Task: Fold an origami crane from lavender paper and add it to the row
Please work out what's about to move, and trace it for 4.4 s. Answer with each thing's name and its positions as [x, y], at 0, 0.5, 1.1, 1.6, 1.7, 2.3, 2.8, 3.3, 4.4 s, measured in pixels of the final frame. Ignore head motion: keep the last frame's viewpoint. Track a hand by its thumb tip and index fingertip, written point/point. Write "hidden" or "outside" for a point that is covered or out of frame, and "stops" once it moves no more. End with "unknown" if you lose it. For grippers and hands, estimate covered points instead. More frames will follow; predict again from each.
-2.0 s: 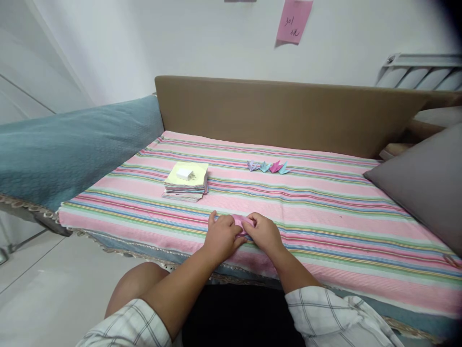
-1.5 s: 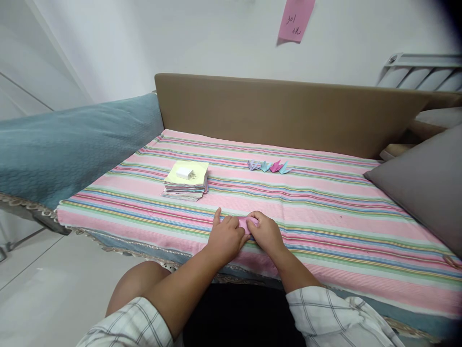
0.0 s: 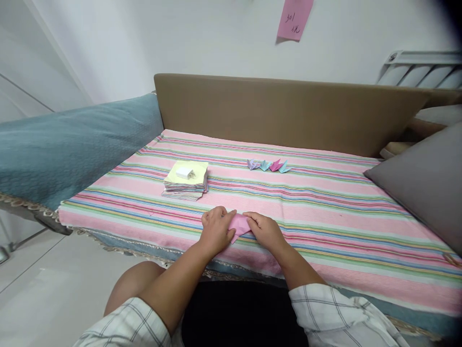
left hand: [232, 229]/[236, 212] [232, 229]/[236, 217] [228, 220]/[229, 219] [227, 223]/[228, 222] [226, 223]/[228, 221] [218, 224]/[226, 224] [224, 227]/[225, 225] [229, 227]/[236, 220] [238, 236]/[241, 219]
right hand: [249, 218]/[242, 214] [244, 228]/[241, 216] [243, 226]/[239, 218] [243, 226]/[238, 221] [243, 226]/[239, 221] [243, 225]/[239, 223] [244, 227]/[239, 223] [242, 230]/[238, 224] [242, 236]/[236, 236]

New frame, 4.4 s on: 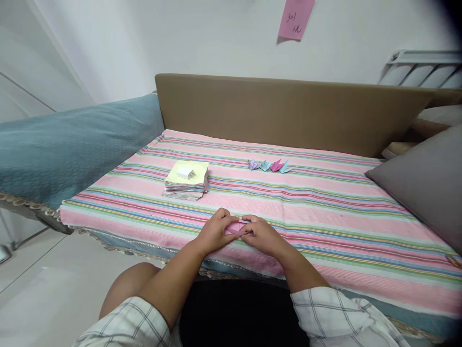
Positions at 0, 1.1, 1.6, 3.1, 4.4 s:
pinkish lavender origami paper: [235, 227] [238, 228] [242, 229] [246, 229] [239, 226]
left hand: [238, 236]/[241, 220] [240, 242]/[243, 221] [239, 231]/[241, 221] [241, 231]/[244, 225] [240, 234]/[239, 234]
right hand: [242, 236]/[236, 236] [244, 226]/[244, 226] [249, 234]/[249, 233] [254, 231]/[248, 224] [250, 230]/[240, 227]

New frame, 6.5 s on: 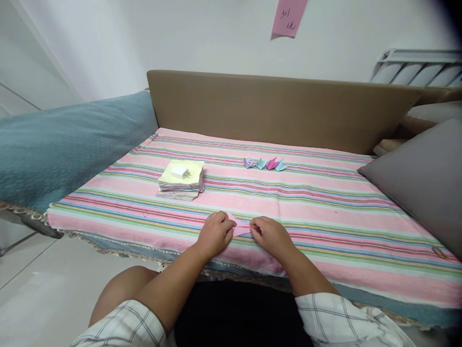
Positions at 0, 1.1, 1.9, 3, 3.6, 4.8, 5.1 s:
pinkish lavender origami paper: [240, 227] [240, 227] [239, 226] [240, 227] [236, 226] [227, 228] [227, 228]
left hand: [231, 228]/[236, 226] [230, 228]/[236, 225] [230, 228]/[236, 225] [229, 228]/[236, 225] [229, 228]/[234, 227] [223, 227]/[220, 224] [218, 229]/[218, 226]
right hand: [254, 228]/[251, 229] [254, 228]/[247, 229] [251, 229]/[248, 231] [257, 228]/[256, 235] [248, 233]/[239, 224] [232, 249]/[230, 227] [231, 250]/[229, 229]

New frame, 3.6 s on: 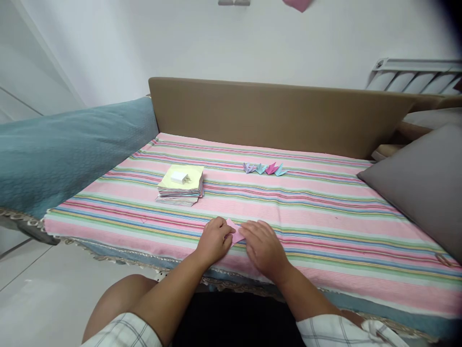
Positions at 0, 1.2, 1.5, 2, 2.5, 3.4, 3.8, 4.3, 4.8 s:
pinkish lavender origami paper: [236, 232] [228, 234] stops
left hand: [230, 234]/[234, 233] [224, 233]/[220, 230] [218, 236]/[218, 232] [217, 236]/[218, 234] [217, 237]/[217, 236] [218, 234]/[218, 227] [218, 234]/[222, 229] [218, 234]/[221, 231] [216, 233]/[219, 232]
right hand: [249, 240]/[239, 231] [232, 257]/[231, 234] [232, 257]/[230, 235] [230, 254]/[229, 236] stops

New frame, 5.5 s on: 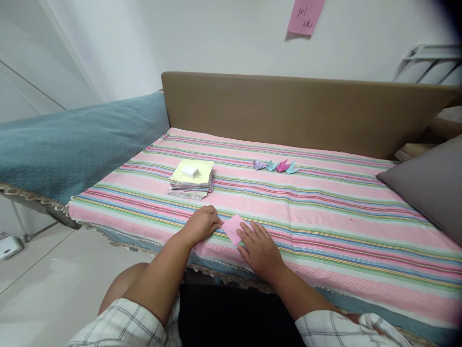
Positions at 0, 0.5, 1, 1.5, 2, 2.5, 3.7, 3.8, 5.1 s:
left hand: [219, 225]/[222, 225] [238, 254]/[248, 247] [231, 255]/[239, 241] [230, 250]/[233, 232] [231, 252]/[238, 236] [232, 253]/[240, 237] [231, 230]/[233, 223] [235, 229]/[239, 223] [229, 228]/[231, 223]
right hand: [239, 246]/[237, 231] [239, 247]/[236, 230] [239, 245]/[236, 231] [239, 246]/[236, 231] [242, 249]/[240, 234] [241, 252]/[240, 239] stops

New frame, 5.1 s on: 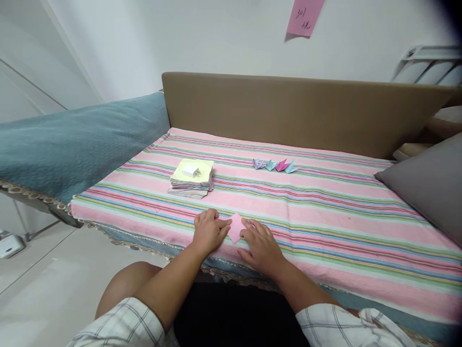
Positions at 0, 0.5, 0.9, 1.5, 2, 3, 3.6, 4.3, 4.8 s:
pinkish lavender origami paper: [235, 227] [233, 227] [237, 226] [239, 223] [243, 225] stops
left hand: [229, 226]/[231, 221] [219, 222]/[220, 222] [229, 233]/[238, 228] [233, 239]/[241, 234] [233, 241]/[244, 235] stops
right hand: [241, 248]/[241, 237] [241, 249]/[241, 237] [240, 249]/[240, 235] [243, 250]/[240, 234] [254, 246]/[248, 234] [264, 242]/[262, 233] [260, 226]/[263, 234] [258, 219]/[257, 228] [254, 223]/[254, 228]

